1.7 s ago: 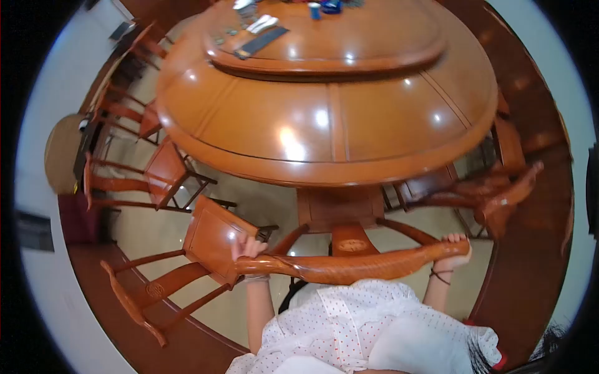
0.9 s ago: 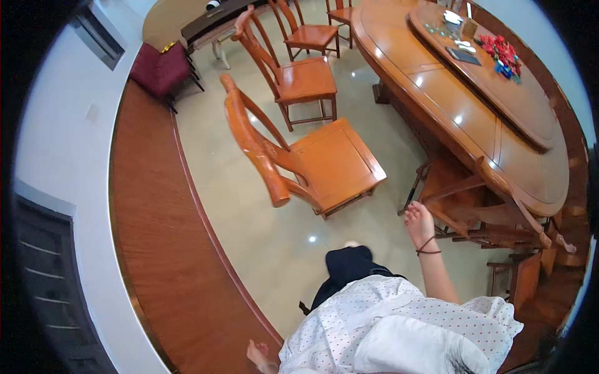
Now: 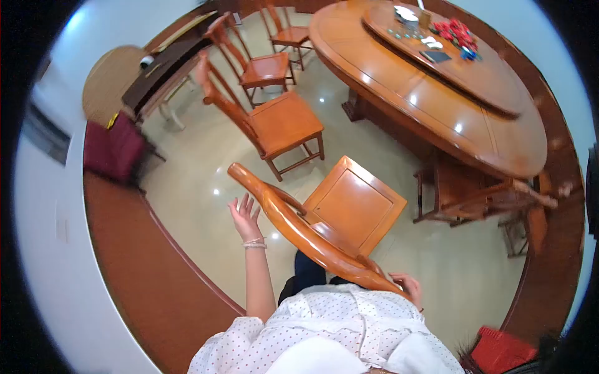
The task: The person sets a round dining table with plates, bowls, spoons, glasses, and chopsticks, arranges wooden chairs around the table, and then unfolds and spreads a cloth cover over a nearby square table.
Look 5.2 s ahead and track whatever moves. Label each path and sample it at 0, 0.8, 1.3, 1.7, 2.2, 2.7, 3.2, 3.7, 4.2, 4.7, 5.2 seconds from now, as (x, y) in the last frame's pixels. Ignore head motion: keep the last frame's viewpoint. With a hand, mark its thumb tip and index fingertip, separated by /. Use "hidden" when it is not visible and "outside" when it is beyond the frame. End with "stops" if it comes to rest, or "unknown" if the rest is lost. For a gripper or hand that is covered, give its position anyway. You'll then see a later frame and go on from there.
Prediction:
wooden chair: (337, 220) (345, 216) (354, 203) (345, 214) (334, 213) (357, 219) (290, 177) stops
wooden chair: (273, 126) (273, 126) (273, 126) (273, 126) (273, 126) (273, 126) (273, 126) (273, 126) (220, 161) (221, 154) (247, 141)
left hand: (230, 203)/(237, 198) (230, 138)/(233, 150) (232, 142)/(235, 156) (237, 131)/(239, 143) (245, 122)/(241, 132) (203, 175)/(209, 181) (126, 196)/(131, 199) (129, 118)/(135, 116) (149, 80)/(159, 79) (163, 60)/(156, 65) (170, 54)/(163, 61)
right hand: (403, 278)/(393, 278) (423, 297)/(414, 297) (420, 303)/(411, 302) (422, 306)/(413, 306) (423, 310)/(413, 316) (404, 308)/(410, 300) (146, 176)/(151, 170) (141, 138)/(145, 136) (137, 162)/(141, 153) (127, 154)/(127, 153) (130, 144)/(131, 142)

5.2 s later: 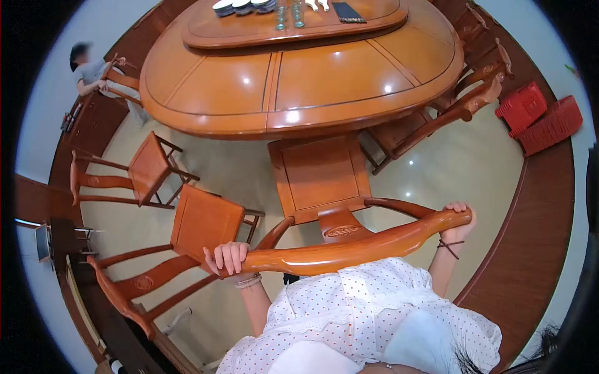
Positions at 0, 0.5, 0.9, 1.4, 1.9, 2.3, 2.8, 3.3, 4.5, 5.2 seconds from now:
wooden chair: (328, 196) (334, 211) (331, 197) (320, 186) (253, 337) stops
wooden chair: (197, 238) (197, 238) (197, 238) (197, 238) (197, 238) (197, 238) (197, 238) (139, 267) (135, 259) (130, 258)
left hand: (204, 247)/(220, 268) (199, 247)/(213, 267) (180, 206)/(189, 228) (208, 294)/(218, 295) outside (191, 361)/(193, 357) (95, 308)/(99, 303) (76, 248)/(79, 241) (66, 239)/(68, 249) (63, 222)/(63, 234)
right hand: (470, 205)/(466, 208) (477, 190)/(473, 195) (481, 160)/(479, 167) (461, 179)/(456, 163) (193, 324)/(193, 318) (156, 349)/(143, 329) (120, 324)/(126, 320) (133, 354)/(121, 335) (127, 351)/(123, 345) (124, 353)/(120, 347)

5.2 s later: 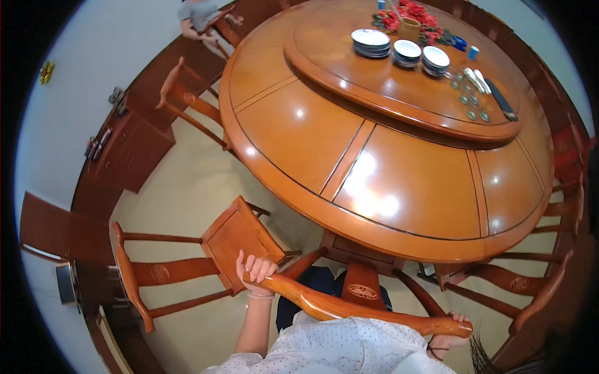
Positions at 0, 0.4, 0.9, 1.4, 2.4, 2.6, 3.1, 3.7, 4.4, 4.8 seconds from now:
wooden chair: (360, 271) (345, 271) (275, 340) stops
wooden chair: (229, 252) (229, 252) (229, 252) (229, 252) (194, 254) (192, 246) (176, 231) (143, 223) (95, 214) (121, 268)
left hand: (240, 251)/(245, 273) (247, 247)/(255, 257) (178, 365)/(178, 362) (111, 275)/(113, 267) (109, 185)/(108, 191) (111, 180)/(110, 185) (106, 179)/(106, 184) (102, 170)/(102, 175) (99, 163)/(98, 167) (126, 248)/(128, 252)
right hand: (469, 320)/(462, 321) (461, 311)/(458, 305) (227, 326)/(230, 326) (150, 323)/(157, 305) (122, 317)/(119, 311) (123, 313)/(120, 308) (120, 310)/(116, 307) (103, 302)/(101, 300) (101, 301)/(107, 299) (110, 333)/(114, 333)

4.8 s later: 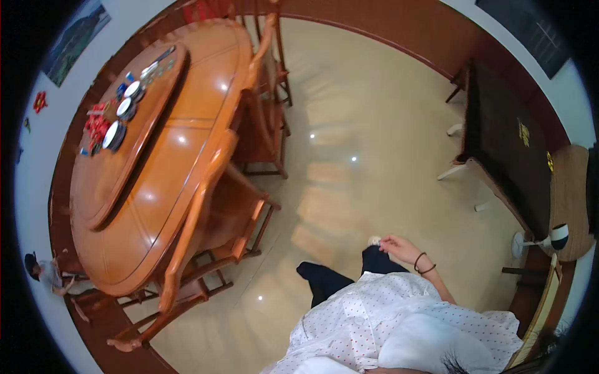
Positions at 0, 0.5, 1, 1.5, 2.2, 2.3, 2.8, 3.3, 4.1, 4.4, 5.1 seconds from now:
dark brown cloth cover with gold lettering: (507, 145) (507, 145) (507, 145) (507, 145) (550, 99) (547, 86) (535, 58) hidden outside outside outside
left hand: (286, 322)/(293, 320) (321, 288)/(321, 296) (303, 326)/(296, 327) (347, 164)/(343, 167) (509, 120)/(503, 123) (521, 107)/(516, 112) (495, 75)/(495, 87) (483, 1)/(490, 11) outside outside outside
right hand: (382, 245)/(380, 244) (470, 216)/(468, 216) (429, 245)/(432, 245) (469, 250)/(471, 253) (495, 130)/(493, 135) (507, 117)/(502, 114) (545, 101)/(548, 110) outside unknown

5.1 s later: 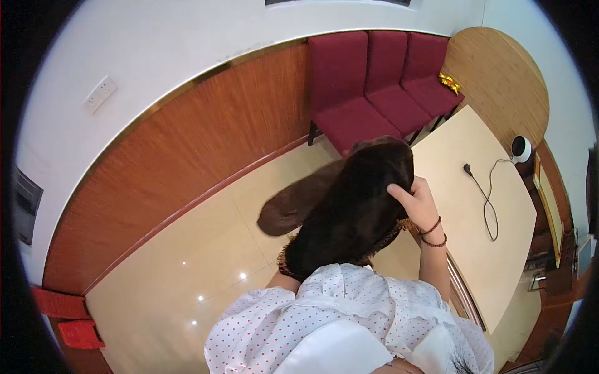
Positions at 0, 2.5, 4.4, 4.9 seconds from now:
dark brown cloth cover with gold lettering: (342, 206) (507, 195) (321, 159) (412, 169)

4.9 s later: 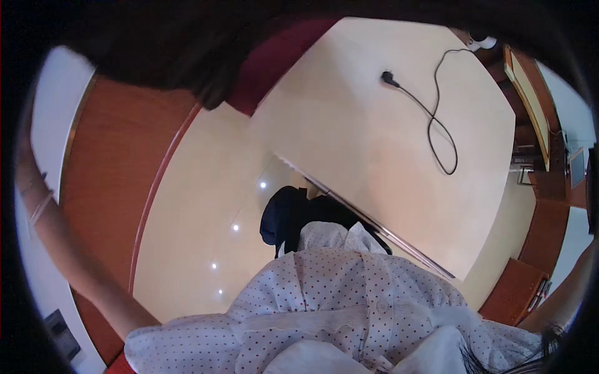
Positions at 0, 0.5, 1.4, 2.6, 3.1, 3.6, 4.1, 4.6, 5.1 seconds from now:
dark brown cloth cover with gold lettering: (284, 124) (400, 103) hidden (462, 101) (512, 14) (517, 30) (482, 61) (516, 49) (460, 103)

